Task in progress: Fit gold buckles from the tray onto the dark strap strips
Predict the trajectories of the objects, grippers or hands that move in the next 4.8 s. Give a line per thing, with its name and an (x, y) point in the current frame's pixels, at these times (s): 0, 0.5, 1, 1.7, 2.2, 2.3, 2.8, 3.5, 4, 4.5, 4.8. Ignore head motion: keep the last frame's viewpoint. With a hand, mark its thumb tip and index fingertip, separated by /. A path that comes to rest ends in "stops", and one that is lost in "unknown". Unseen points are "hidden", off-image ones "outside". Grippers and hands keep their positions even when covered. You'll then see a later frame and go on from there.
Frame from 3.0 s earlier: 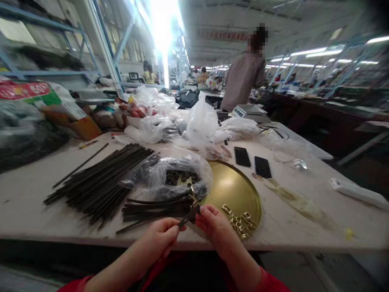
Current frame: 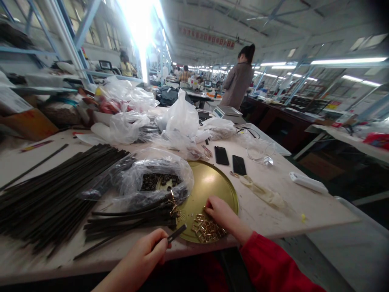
dark strap strip: (171, 238) (163, 228) (158, 240) (159, 240) (153, 254) (153, 255) (153, 258) (164, 245) (160, 250) (152, 265) (155, 261)
gold buckle: hidden (179, 220) (173, 235) (165, 240) (161, 252) (160, 253) (162, 252) (158, 257) (155, 256) (154, 265) (157, 262)
left hand: (169, 240)/(168, 254) (175, 228)/(175, 233) (170, 241)/(167, 248) (161, 247)/(165, 249) (162, 256)/(162, 254) (164, 257)/(163, 257) (161, 262)/(160, 261) (165, 261)/(159, 262) (159, 257)/(152, 264) (158, 263)/(153, 268) (157, 263)/(153, 271)
right hand: (207, 210)/(208, 209) (174, 223)/(178, 221) (166, 239)/(167, 240) (169, 244)/(167, 229) (162, 249)/(162, 249) (163, 249)/(162, 250) (167, 248)/(167, 247) (164, 251)/(163, 248) (172, 253)/(162, 244) (156, 282)/(149, 281) (163, 267)/(165, 270)

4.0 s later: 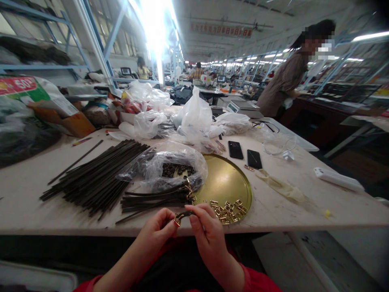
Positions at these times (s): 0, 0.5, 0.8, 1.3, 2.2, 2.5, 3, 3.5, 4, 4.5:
dark strap strip: (181, 216) (175, 227) (177, 224) (178, 222) (177, 225) (177, 225) (176, 227) (180, 230) (168, 219) (162, 196)
gold buckle: (177, 221) (177, 227) (179, 226) (181, 221) (183, 223) (182, 224) (181, 225) (185, 228) hidden hidden
left hand: (180, 221)/(175, 226) (180, 226)/(176, 230) (178, 227)/(176, 233) (182, 226)/(184, 228) (183, 228)/(184, 227) (184, 226)/(182, 232) (183, 227)/(181, 232) (180, 231)/(181, 213) (177, 215)/(180, 224) (171, 192)/(171, 202)
right hand: (190, 218)/(182, 210) (179, 237)/(174, 236) (184, 227)/(185, 230) (186, 224)/(186, 222) (188, 226)/(185, 220) (187, 227)/(185, 222) (189, 233)/(182, 227) (189, 231)/(187, 222) (178, 206)/(178, 200) (179, 172)/(177, 173)

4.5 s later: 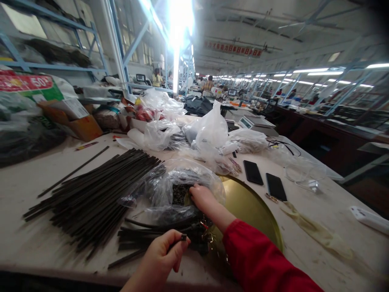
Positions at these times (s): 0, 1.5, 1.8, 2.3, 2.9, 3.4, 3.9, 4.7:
dark strap strip: (176, 242) (206, 286) outside (199, 279) outside outside outside outside
small dark keeper loop: hidden (210, 278) (210, 288) (202, 276) hidden hidden hidden outside
left hand: (190, 240)/(187, 250) (215, 289)/outside outside (207, 286)/(207, 262) outside/(203, 259) outside outside outside
right hand: (192, 196)/(189, 197) (213, 284)/(214, 281) outside (209, 286)/(205, 287) outside/(206, 275) outside outside outside

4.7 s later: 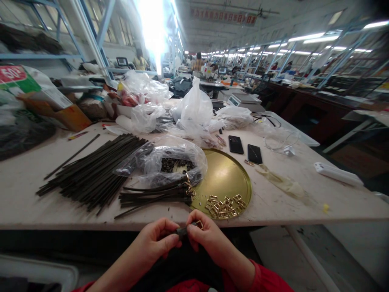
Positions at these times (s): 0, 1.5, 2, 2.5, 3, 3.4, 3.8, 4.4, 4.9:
dark strap strip: (179, 233) (182, 217) hidden hidden hidden hidden hidden hidden hidden
gold buckle: (199, 225) (184, 215) hidden hidden hidden hidden hidden hidden hidden
dark strap strip: hidden hidden hidden hidden (167, 192) (160, 183) (163, 184) (178, 204) (178, 208)
small dark keeper loop: hidden hidden hidden hidden hidden hidden (181, 161) (194, 188) (190, 199)
left hand: (182, 238)/(180, 237) (182, 218)/(185, 228) (138, 164)/(139, 168) (121, 155)/(119, 153) (166, 201)/(173, 198) (164, 182)/(167, 184) (165, 186)/(170, 186) (176, 209)/(178, 212) (175, 215)/(178, 226)
right hand: (188, 229)/(188, 228) (188, 215)/(181, 213) (175, 182)/(171, 177) (180, 183)/(175, 176) (180, 167)/(180, 172) (182, 165)/(180, 165) (183, 164)/(180, 163) (196, 186)/(193, 183) (193, 197)/(190, 194)

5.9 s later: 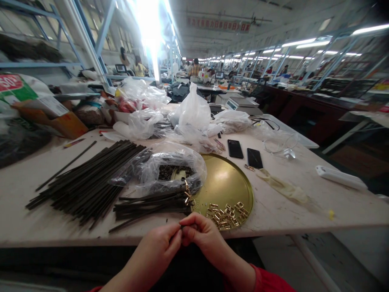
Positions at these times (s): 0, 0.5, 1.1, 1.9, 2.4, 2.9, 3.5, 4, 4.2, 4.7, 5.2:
dark strap strip: (181, 228) (180, 236) (179, 220) (167, 218) (166, 221) (169, 209) (171, 223) (177, 224) (169, 233) (175, 240) (172, 236)
gold buckle: hidden hidden hidden (177, 221) (177, 224) (182, 210) (182, 215) (174, 231) (171, 230) (171, 234) (174, 234)
small dark keeper loop: (182, 227) (179, 239) hidden hidden hidden hidden hidden hidden hidden hidden hidden
left hand: (181, 233)/(182, 247) (179, 241)/(179, 256) (178, 222)/(177, 228) (178, 219)/(175, 228) (178, 221)/(173, 230) (168, 214)/(168, 227) (171, 228)/(174, 232) (176, 231)/(171, 240) (175, 231)/(169, 238) (176, 235)/(173, 241) (177, 236)/(175, 241)
right hand: (182, 231)/(183, 227) (180, 236)/(182, 230) (216, 207)/(213, 209) (176, 226)/(180, 225) (177, 229)/(180, 228) (183, 214)/(185, 211) (184, 214)/(185, 210) (178, 225)/(182, 226) (179, 243)/(171, 236) (178, 247)/(175, 240) (175, 242)/(176, 244)

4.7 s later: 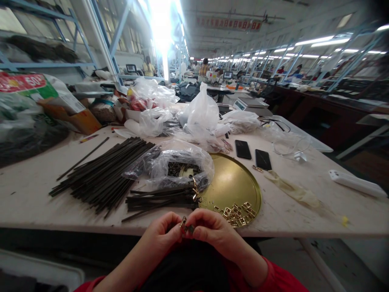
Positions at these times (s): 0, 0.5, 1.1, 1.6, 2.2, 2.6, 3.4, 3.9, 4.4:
dark strap strip: (187, 230) (184, 226) (184, 223) (184, 224) (174, 204) (170, 197) (178, 198) (183, 213) (179, 223)
gold buckle: (184, 224) (186, 225) (187, 219) (191, 225) (180, 199) (177, 195) hidden hidden (195, 216)
small dark keeper loop: hidden hidden hidden hidden hidden hidden (183, 198) (184, 211) (185, 216)
left hand: (189, 225)/(184, 231) (188, 226)/(186, 232) (186, 222)/(190, 221) (182, 227)/(184, 207) (182, 204)/(180, 209) (177, 194)/(177, 202) (182, 201)/(182, 193) (182, 213)/(183, 194) (183, 224)/(183, 202)
right hand: (192, 234)/(188, 229) (187, 232)/(188, 233) (191, 227)/(187, 226) (193, 221)/(191, 215) (192, 175)/(190, 177) (189, 172)/(187, 172) (187, 202)/(180, 196) (185, 211)/(181, 201) (185, 222)/(184, 216)

